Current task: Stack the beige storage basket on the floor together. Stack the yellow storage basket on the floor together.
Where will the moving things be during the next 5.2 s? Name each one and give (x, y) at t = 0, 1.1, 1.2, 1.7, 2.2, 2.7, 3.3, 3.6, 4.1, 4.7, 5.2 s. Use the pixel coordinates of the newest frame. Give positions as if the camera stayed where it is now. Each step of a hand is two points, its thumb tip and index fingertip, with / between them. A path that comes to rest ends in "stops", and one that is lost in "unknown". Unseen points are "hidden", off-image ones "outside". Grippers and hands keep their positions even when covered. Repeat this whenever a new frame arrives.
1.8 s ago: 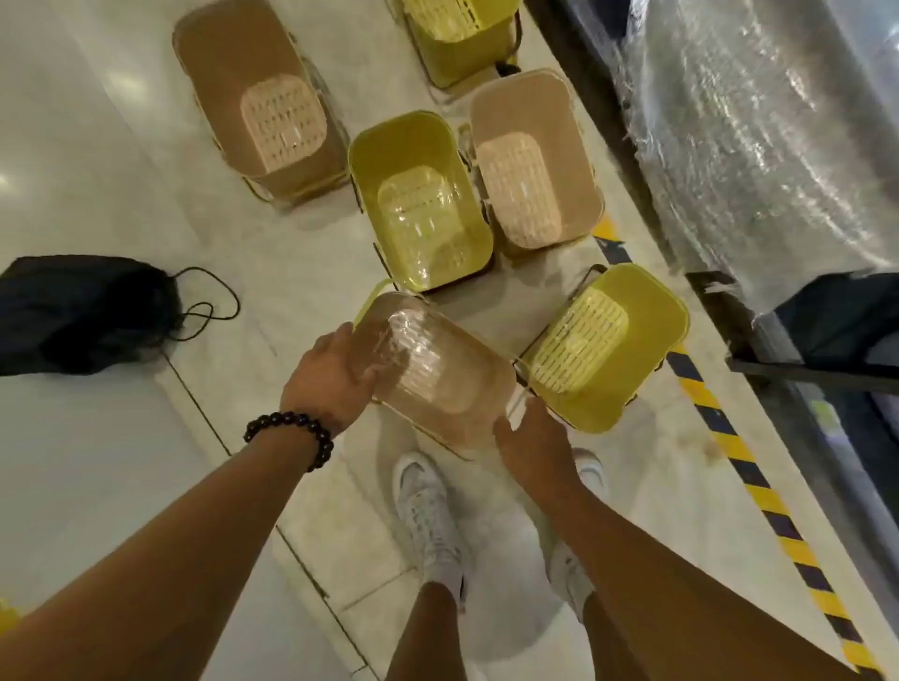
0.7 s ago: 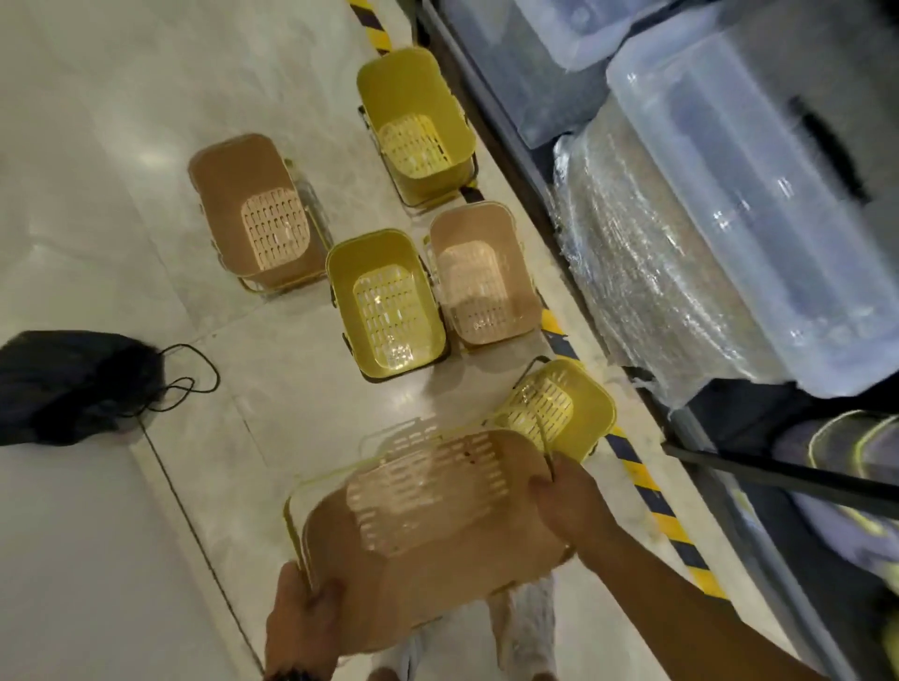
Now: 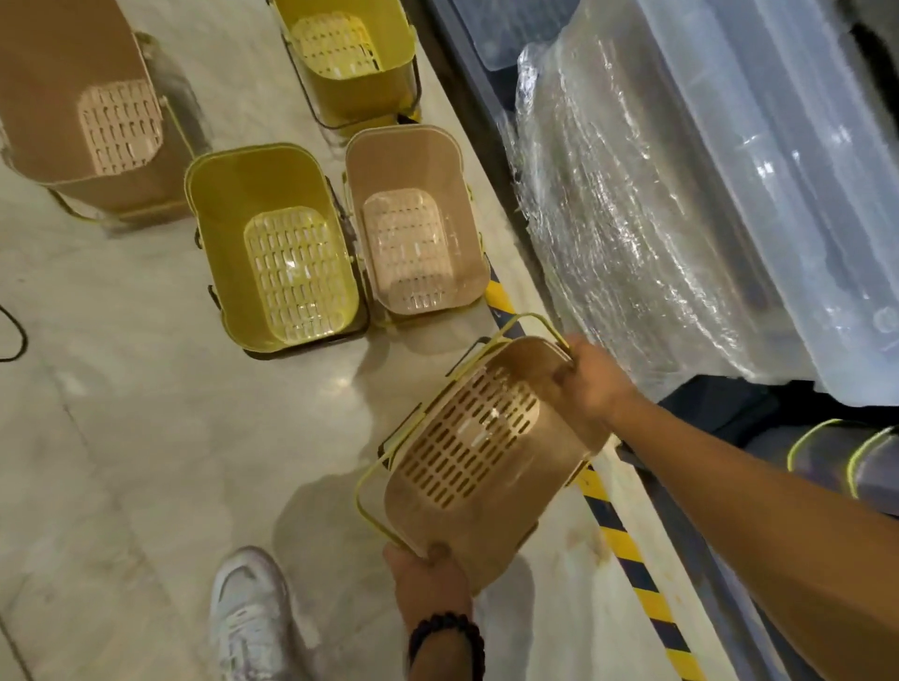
beige storage basket: (485, 456) (496, 427) stops
yellow storage basket: (274, 248) (274, 248) (274, 248) (274, 248) (274, 248) (274, 248) (274, 248) (274, 248) (287, 241) (247, 234) outside
right hand: (557, 369)/(555, 361) (779, 372)/outside unknown

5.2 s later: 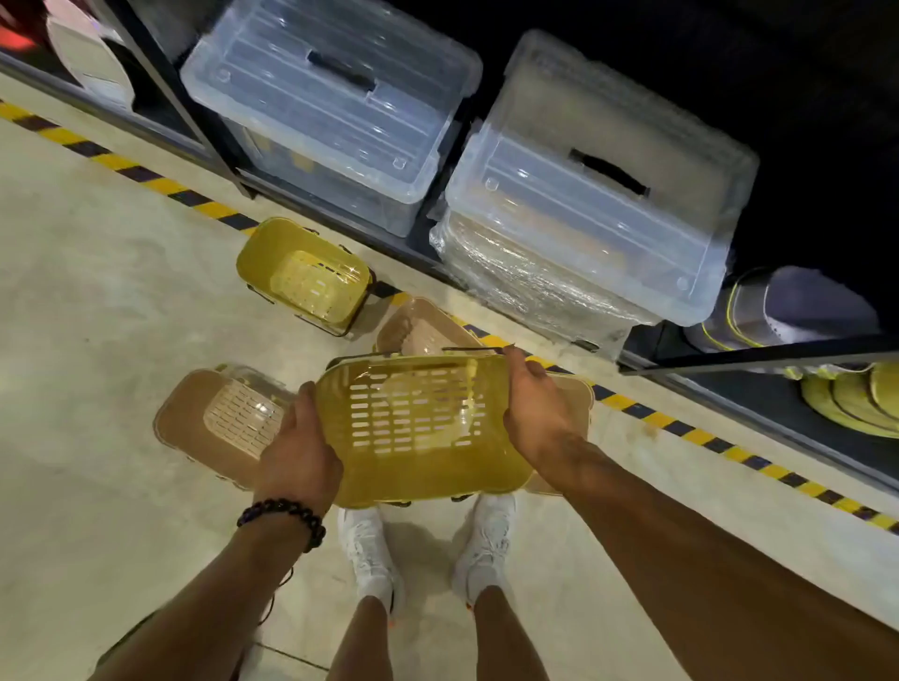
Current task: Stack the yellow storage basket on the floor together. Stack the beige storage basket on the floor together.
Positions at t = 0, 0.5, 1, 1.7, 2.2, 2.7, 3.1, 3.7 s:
yellow storage basket: (419, 427) (528, 443) (580, 446) (547, 436) (518, 440) stops
left hand: (327, 439)/(313, 383) (470, 520)/(453, 491) (576, 517)/(559, 509) (536, 483)/(510, 477) (468, 450)/(453, 440) (475, 401)/(438, 356) unknown
right hand: (522, 410)/(503, 351) (571, 373)/(539, 347) (565, 386)/(562, 386) (552, 381)/(531, 376) (543, 392)/(541, 381) (553, 352)/(547, 293) outside outside

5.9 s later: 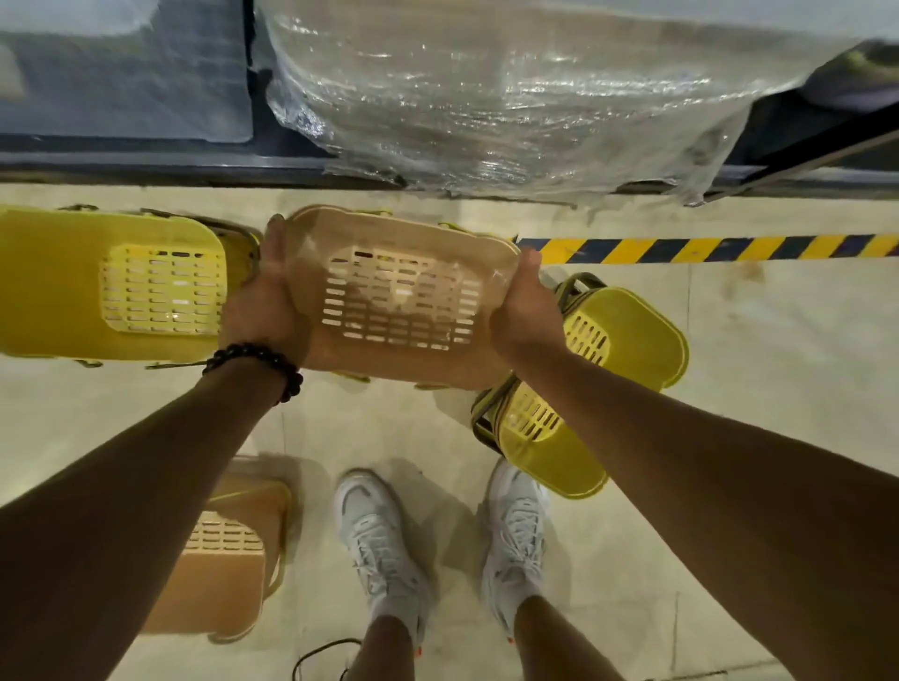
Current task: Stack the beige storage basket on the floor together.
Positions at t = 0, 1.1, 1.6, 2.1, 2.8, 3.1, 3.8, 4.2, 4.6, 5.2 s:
beige storage basket: (398, 298) (695, 422) (615, 410) (593, 407) stops
left hand: (286, 295)/(269, 261) (486, 538)/(276, 494) unknown
right hand: (494, 295)/(513, 264) (885, 181)/(797, 15) unknown

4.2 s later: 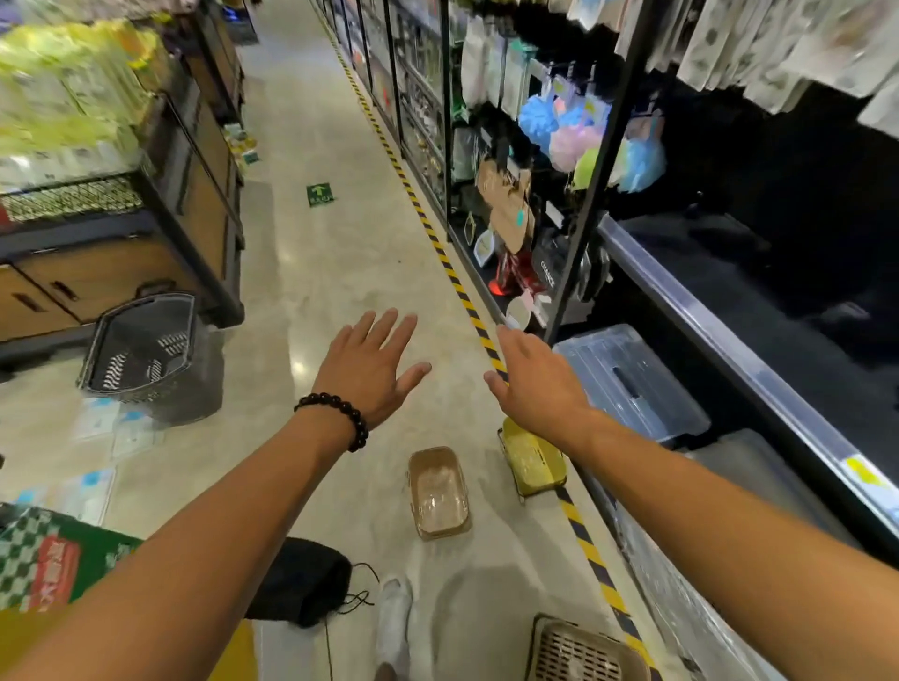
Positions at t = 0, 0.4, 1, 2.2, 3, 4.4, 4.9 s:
beige storage basket: (438, 491) (438, 491) (438, 491) (442, 486) (488, 395) (601, 656) (607, 667)
left hand: (424, 359)/(408, 314) (407, 294)/(409, 261) (444, 369)/(460, 345) (415, 458)/(433, 443) (440, 368)/(448, 356) (542, 633)/(549, 605) (551, 645)/(557, 616)
right hand: (487, 370)/(505, 325) (452, 318)/(477, 287) (481, 402)/(507, 386) (466, 499)/(482, 490) (542, 392)/(539, 386) (667, 657)/(663, 637) (663, 663)/(655, 656)

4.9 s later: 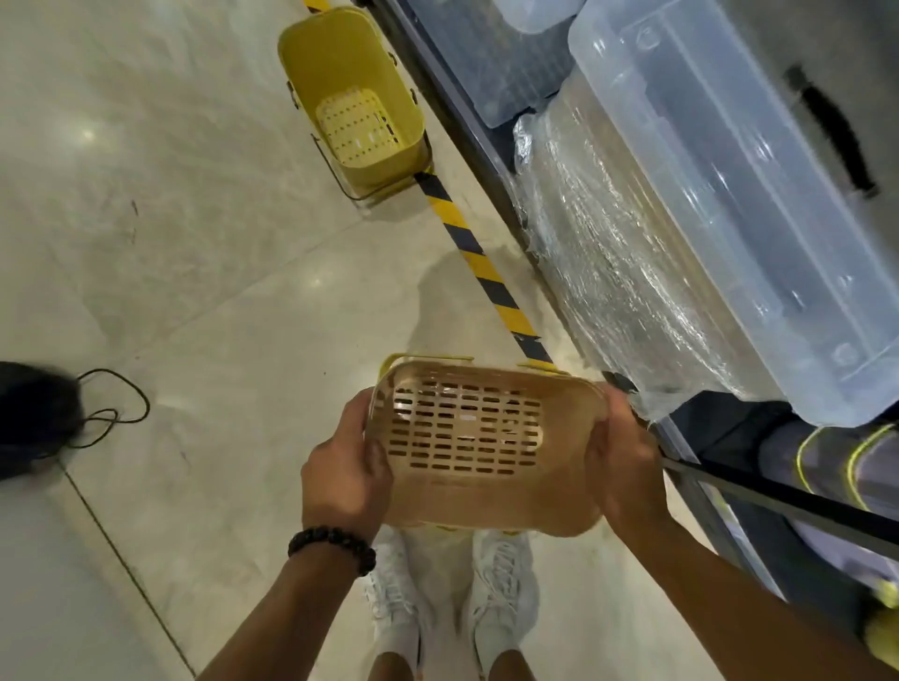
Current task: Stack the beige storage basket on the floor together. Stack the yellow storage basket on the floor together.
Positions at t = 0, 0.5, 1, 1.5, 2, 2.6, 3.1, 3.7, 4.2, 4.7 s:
beige storage basket: (486, 447) (490, 453) (473, 441) (471, 430) stops
left hand: (368, 442)/(378, 387) (374, 448)/(388, 407) (382, 438)/(384, 398) (397, 379)/(374, 316) unknown
right hand: (589, 408)/(577, 402) (587, 431)/(587, 407) (533, 414)/(539, 403) (555, 379)/(583, 324) unknown

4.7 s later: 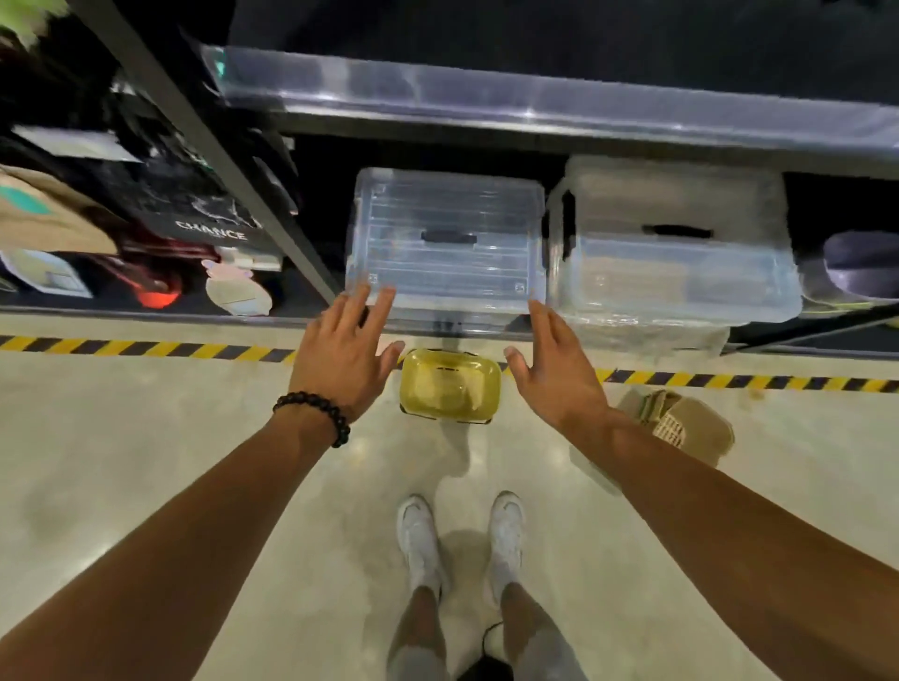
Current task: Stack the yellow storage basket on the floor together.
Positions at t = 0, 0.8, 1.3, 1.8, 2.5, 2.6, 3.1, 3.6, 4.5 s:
yellow storage basket: (449, 385) (453, 385) (465, 384) (559, 358) outside outside (867, 365) (766, 440) (686, 452)
left hand: (399, 344)/(383, 287) (407, 392)/(411, 359) (416, 391)/(407, 347) (451, 368)/(461, 288) (834, 431)/(881, 329) (856, 427)/outside (804, 446)/(818, 370) (758, 524)/(740, 494) (676, 494)/(648, 484)
right hand: (515, 347)/(538, 299) (492, 387)/(505, 368) (509, 380)/(528, 357) (655, 364)/(689, 319) outside outside outside (813, 385)/(784, 357) (712, 415)/(695, 402)

